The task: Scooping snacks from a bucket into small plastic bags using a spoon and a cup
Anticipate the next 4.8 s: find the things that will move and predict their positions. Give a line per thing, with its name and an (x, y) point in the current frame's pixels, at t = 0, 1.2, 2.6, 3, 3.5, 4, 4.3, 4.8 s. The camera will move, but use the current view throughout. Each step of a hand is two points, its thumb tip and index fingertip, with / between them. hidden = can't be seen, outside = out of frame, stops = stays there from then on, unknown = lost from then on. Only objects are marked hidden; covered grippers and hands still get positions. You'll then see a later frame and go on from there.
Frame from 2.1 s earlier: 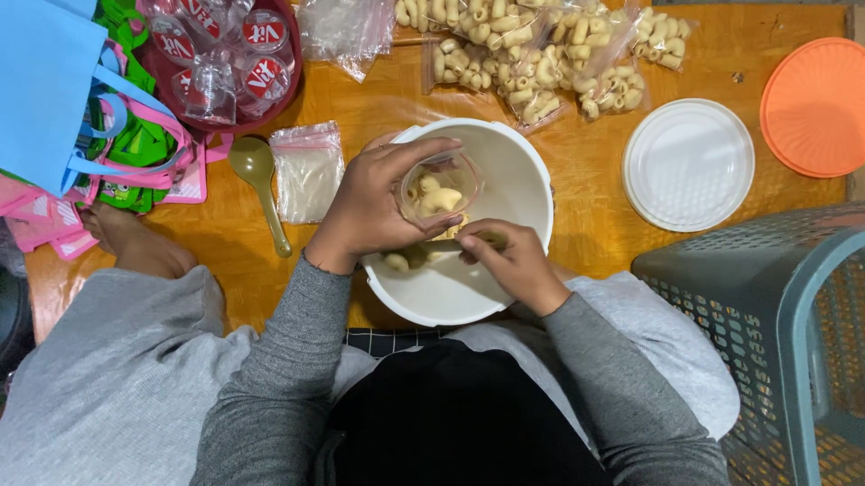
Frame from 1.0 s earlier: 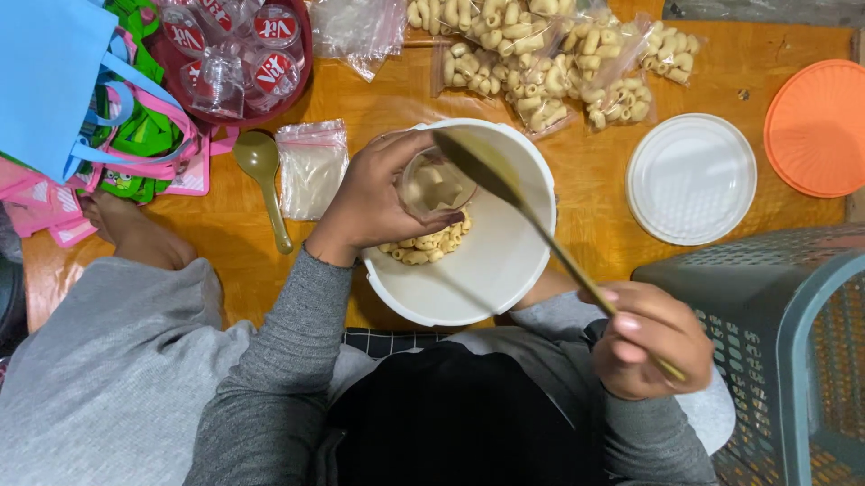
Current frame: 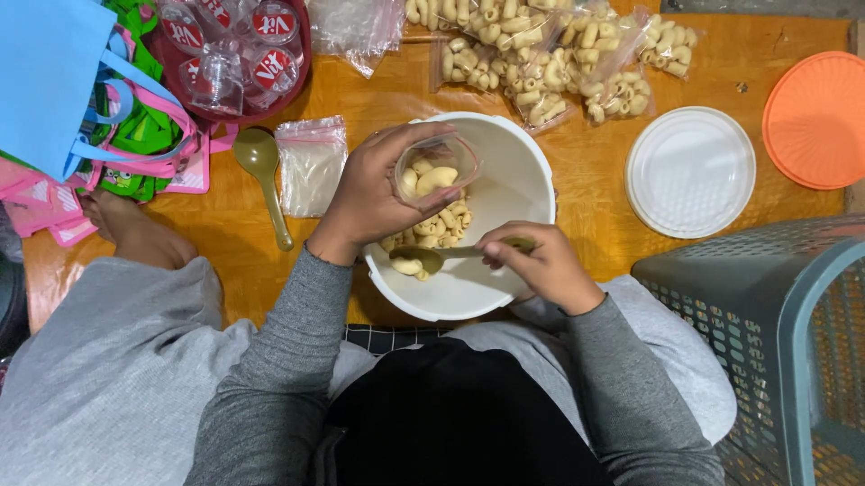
long olive-green plastic spoon: (457, 252) (593, 184) (599, 186) (596, 185) (450, 247) (486, 245) (571, 198) (597, 191)
small clear plastic bag of snacks: (434, 173) (434, 171) (427, 175) (428, 171) (437, 192) (438, 180) stops
left hand: (463, 194)/(455, 125) (461, 195)/(456, 126) (458, 207)/(449, 124) (459, 200)/(451, 128) (464, 181)/(476, 172) (471, 217)/(464, 136) (465, 214)/(456, 130) (468, 211)/(459, 140)
right hand: (486, 249)/(480, 247) (693, 280)/(668, 250) (744, 241)/(701, 240) (683, 298)/(662, 266) (463, 260)/(455, 253) (536, 212)/(532, 217) (690, 194)/(661, 207) (695, 302)/(670, 260)

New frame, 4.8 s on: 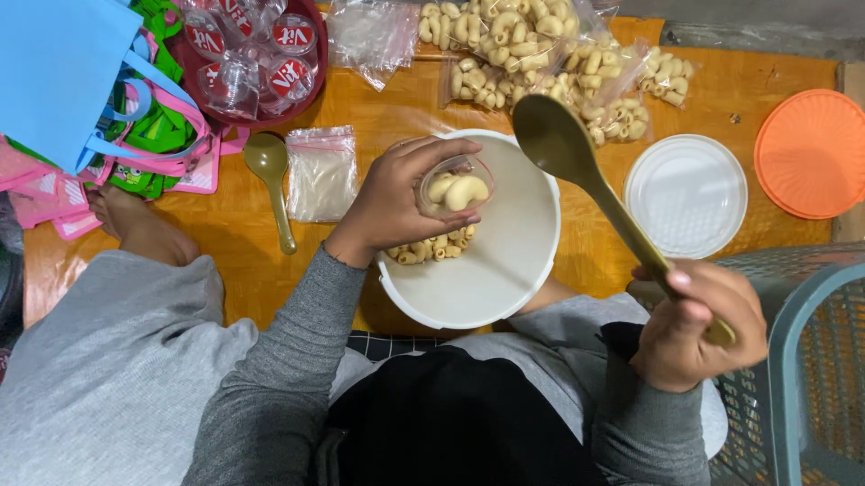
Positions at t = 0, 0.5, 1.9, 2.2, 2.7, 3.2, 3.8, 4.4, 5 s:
long olive-green plastic spoon: (605, 203) (457, 270) (569, 208) (520, 212) (555, 217) (443, 243) stops
small clear plastic bag of snacks: (454, 189) (455, 193) (447, 183) (436, 183) (439, 186) (469, 214) (452, 193) (440, 198) (420, 210)
left hand: (480, 217)/(475, 150) (480, 195)/(493, 173) (474, 216)/(460, 142) (471, 205)/(462, 158) (470, 241)/(467, 136) (491, 240)/(496, 180) (479, 232)/(481, 136) (456, 233)/(456, 157) (444, 229)/(455, 172)
right hand: (696, 309)/(672, 271) (465, 280)/(470, 282) (673, 303)/(647, 273) (612, 327)/(603, 295) (617, 262)/(603, 252) (493, 233)/(502, 192) (475, 191)/(467, 194) (458, 191)/(454, 184) (446, 214)/(435, 189)

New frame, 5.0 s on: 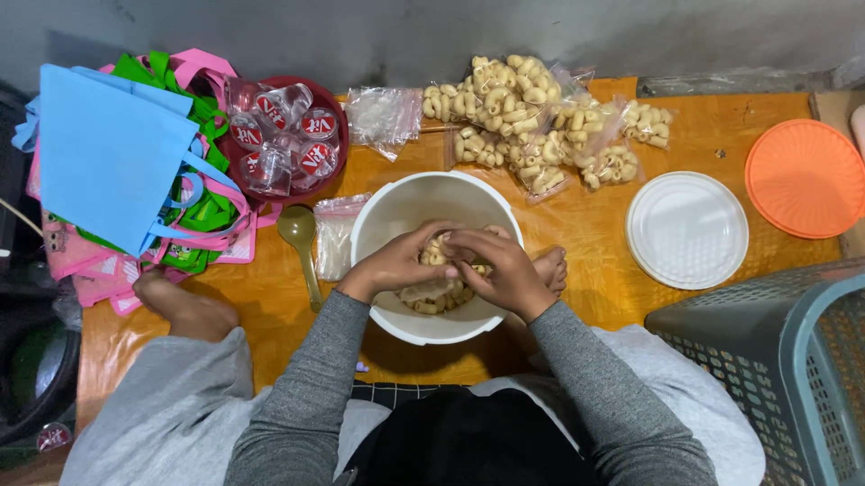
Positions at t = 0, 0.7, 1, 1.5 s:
small clear plastic bag of snacks: (435, 261) (434, 258) (439, 243) (428, 242)
left hand: (457, 275)/(463, 225) (432, 236)/(438, 228) (432, 229)/(429, 218) (431, 226)/(435, 221)
right hand: (458, 262)/(446, 241) (466, 241)/(466, 233) (467, 235)/(467, 234) (450, 238)/(453, 227)

